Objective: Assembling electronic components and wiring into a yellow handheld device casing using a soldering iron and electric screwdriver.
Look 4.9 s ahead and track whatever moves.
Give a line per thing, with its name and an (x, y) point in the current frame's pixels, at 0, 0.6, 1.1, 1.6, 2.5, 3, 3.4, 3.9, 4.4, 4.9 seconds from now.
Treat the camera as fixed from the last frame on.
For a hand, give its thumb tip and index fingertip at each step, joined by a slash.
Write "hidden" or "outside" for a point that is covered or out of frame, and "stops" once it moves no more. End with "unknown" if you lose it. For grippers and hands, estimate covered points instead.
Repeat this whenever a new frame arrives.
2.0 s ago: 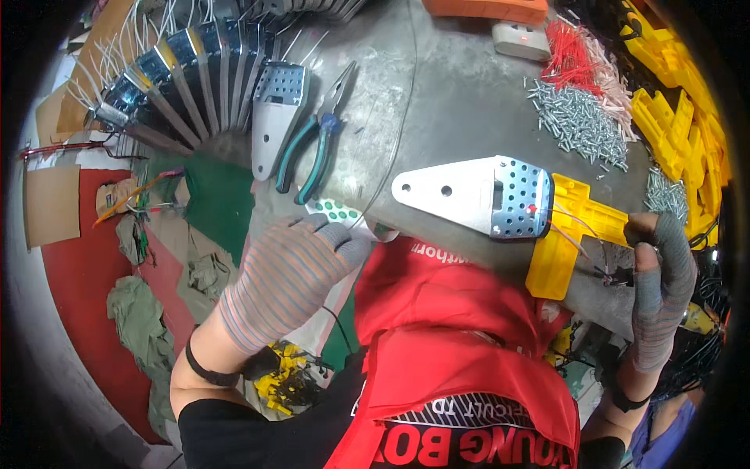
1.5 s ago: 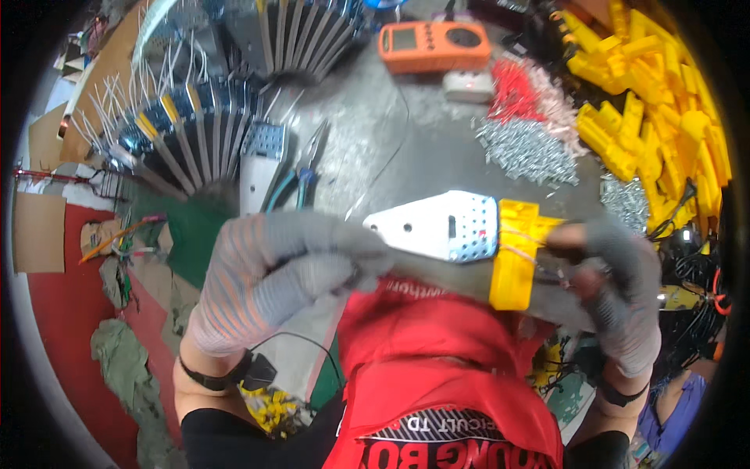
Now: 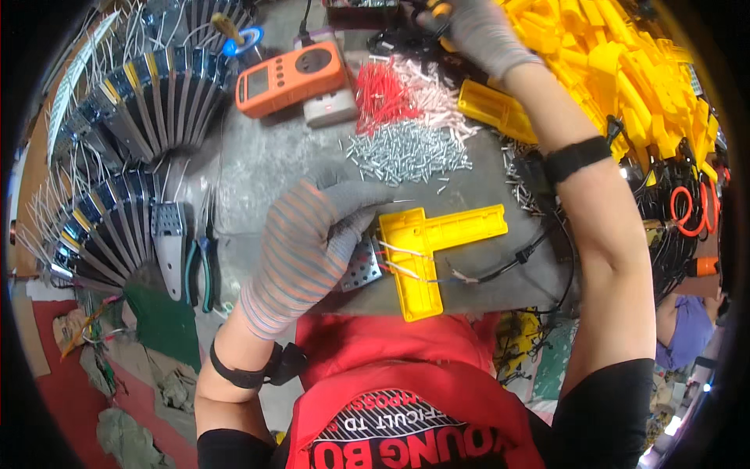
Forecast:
black and yellow soldering iron: (441, 12) (476, 56) (454, 47) (458, 54) (616, 158) (562, 190) (562, 186) (572, 191) (573, 208) (558, 218)
thin solder wire: (393, 203) hidden hidden hidden hidden (240, 245) (233, 236) (226, 248) (226, 257) (222, 254)
left hand: (367, 217)/(382, 196) (353, 226)/(380, 200) (359, 184)/(377, 166) (415, 75)/(417, 66) (364, 213)/(381, 195) (387, 256)/(402, 239) (382, 246)/(402, 232) (370, 247)/(393, 231) (379, 263)/(401, 235) (397, 269)/(412, 241)
right hand: outside (450, 53)/(444, 29) (438, 41)/(436, 25) (451, 48)/(435, 26) (632, 126)/(600, 112) (580, 153)/(549, 158) (574, 154)/(548, 151) (588, 151)/(561, 149) (594, 165)/(560, 154) (583, 167)/(558, 170)

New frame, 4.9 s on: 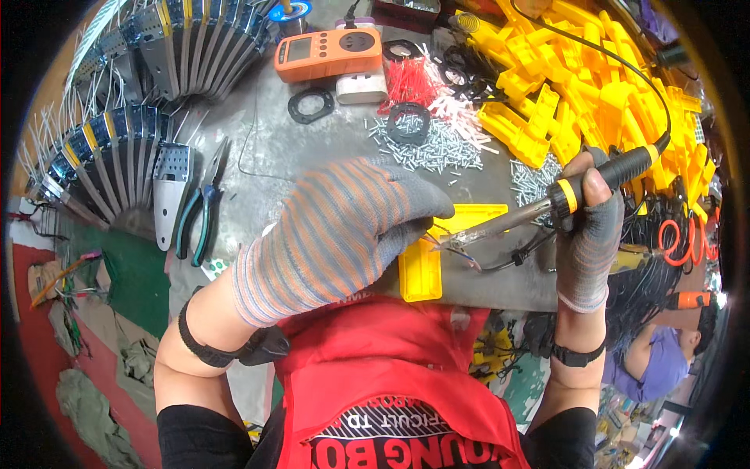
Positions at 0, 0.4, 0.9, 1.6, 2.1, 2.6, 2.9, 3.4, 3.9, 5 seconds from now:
black and yellow soldering iron: (577, 190) (581, 188) (615, 187) (577, 196) (595, 183) (583, 47) (489, 52) (478, 50) stops
yellow casing half with metal heating plate: (416, 249) (416, 249) (416, 249) (416, 249) (416, 249) (416, 249) (416, 249) (429, 230) (430, 226) (424, 221)
black power cord: (519, 254) (519, 254) (519, 254) (519, 254) (519, 254) (519, 254) (519, 254) (481, 257) (493, 258) hidden
thin solder wire: (255, 175) (231, 164) (275, 183) stops
left hand: (415, 237)/(436, 210) (368, 191)/(387, 164) (409, 261)/(439, 223) (416, 242)/(423, 227) (417, 239)/(421, 224) (413, 264)/(428, 249) (424, 251)/(428, 236) (412, 232)/(421, 215) (409, 239)/(410, 224) (410, 243)/(420, 214)
right hand: (592, 169)/(568, 173) (593, 167)/(567, 172) (636, 171)/(613, 163) (604, 174)/(581, 178) (619, 164)/(595, 168) (548, 42)/(549, 41) (506, 54)/(506, 40) (459, 266)/(452, 261) (494, 251)/(465, 242) (444, 227)/(440, 247)

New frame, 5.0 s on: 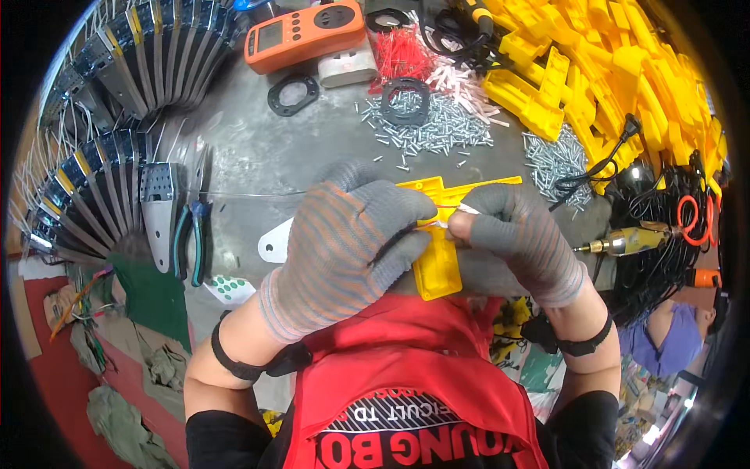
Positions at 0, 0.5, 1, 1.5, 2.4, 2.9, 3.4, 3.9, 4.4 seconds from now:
left hand: (418, 242)/(427, 212) (414, 234)/(413, 219) (420, 241)/(442, 217) (429, 242)/(428, 225) (416, 240)/(417, 219) (425, 247)/(424, 227) (429, 257)/(421, 235) (438, 221)/(438, 201) (423, 237)/(422, 220)
right hand: (454, 223)/(451, 241) (481, 212)/(479, 238) (462, 219)/(457, 243) (462, 222)/(448, 230) (453, 230)/(458, 248) (453, 231)/(451, 243) (451, 243)/(465, 258) (489, 209)/(491, 233) (467, 215)/(473, 237)

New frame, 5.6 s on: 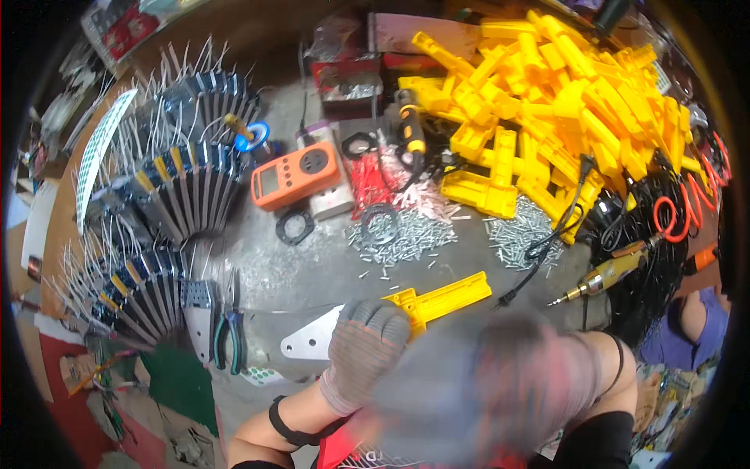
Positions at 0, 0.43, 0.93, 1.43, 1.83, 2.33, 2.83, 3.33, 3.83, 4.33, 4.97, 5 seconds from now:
yellow casing half with metal heating plate: (401, 312) (411, 317) (411, 324) (414, 316) (411, 322) (415, 319) (413, 318) (416, 322) (409, 301) stops
green-handled screwdriver: hidden hidden (474, 25) (498, 102) (511, 256) (509, 281) (499, 283) (486, 286) hidden hidden hidden hidden
left hand: (400, 335)/(397, 327) (403, 332)/(404, 328) (401, 339)/(406, 322) (403, 335)/(406, 327) (391, 326)/(396, 322) (401, 322)/(405, 306) (401, 321)/(404, 305) (406, 319)/(410, 304) (527, 289)/(532, 240) (491, 198)/(485, 175) (428, 300)/(416, 256) (420, 305)/(411, 259)
right hand: (419, 432)/(373, 433) outside (461, 26)/(478, 21) unknown

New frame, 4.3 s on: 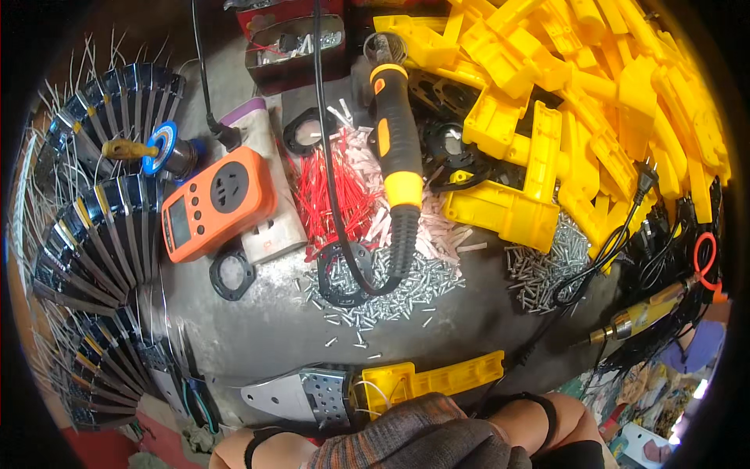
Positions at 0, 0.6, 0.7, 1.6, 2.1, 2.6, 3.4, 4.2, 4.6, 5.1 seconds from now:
yellow casing half with metal heating plate: (369, 393) (369, 393) (369, 393) (369, 366) (361, 364) (351, 367) (361, 364) (364, 360) (365, 362) (378, 359)
yellow casing cover half: hidden hidden hidden hidden hidden hidden hidden (656, 244) (635, 341) (547, 394)
black power cord: (524, 354) hidden hidden (534, 373) (508, 370) (519, 384) stops
left hand: (541, 287)/(539, 238) (408, 447)/(393, 381) (400, 429)/(387, 358) (416, 429)/(421, 403) (388, 409)/(427, 377) (392, 414)/(413, 377) (402, 411)/(427, 373) (400, 409)/(426, 371) (398, 412)/(431, 373) (408, 409)/(424, 372)
right hand: (454, 326)/(483, 335) (449, 339)/(446, 310) (455, 323)/(447, 296) (549, 363)/(543, 350) (511, 359)/(512, 345) (560, 264)/(550, 234) (574, 200)/(565, 167) (637, 269)/(643, 225) (590, 366)/(595, 291) (477, 395)/(507, 350)

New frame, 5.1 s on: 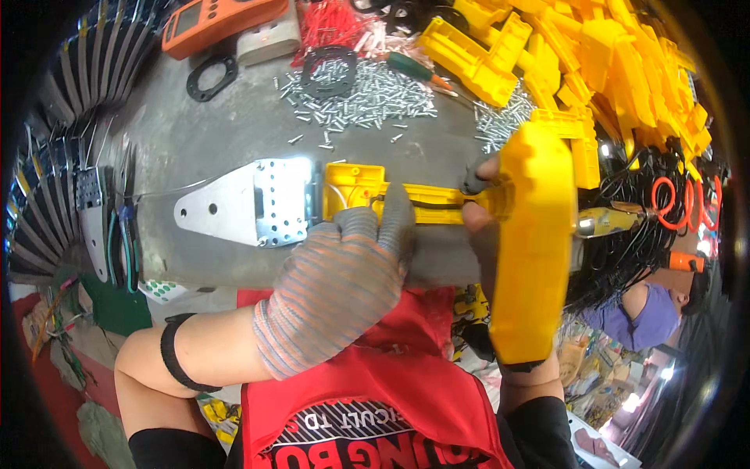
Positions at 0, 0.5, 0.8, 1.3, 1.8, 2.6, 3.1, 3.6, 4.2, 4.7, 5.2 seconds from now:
yellow casing half with metal heating plate: (337, 197) (321, 198) (321, 205) (319, 208) (315, 211) (314, 210) (298, 211) (297, 209) (313, 205) stops
yellow casing cover half: (533, 211) (370, 202) (376, 204) (370, 208) (362, 214) (361, 210) (350, 207) (349, 207) (362, 206) (350, 218) (350, 218)
small silver screw: hidden hidden hidden (416, 113) (344, 171) (349, 174) (349, 174) (349, 174) (349, 174) (349, 174) hidden
small silver screw: hidden hidden hidden hidden hidden (384, 152) (460, 193) (460, 190) (466, 196) stops
left hand: (366, 256)/(388, 208) (368, 298)/(401, 253) (373, 303)/(384, 254) (370, 292)/(384, 257) (368, 297)/(385, 275) (365, 296)/(390, 271) (359, 303)/(376, 272) (358, 308)/(373, 271) (370, 323)/(370, 262) (279, 125)/(291, 104) (326, 340)/(329, 318)
right hand: (454, 213)/(485, 154) (423, 235)/(410, 185) (424, 124)/(417, 96) (420, 109)/(416, 109) (350, 182)/(361, 174) (412, 177)/(399, 162) (462, 206)/(470, 186) (462, 198)/(463, 191) (423, 140)/(430, 127) (435, 249)/(439, 236) (407, 313)/(403, 301)

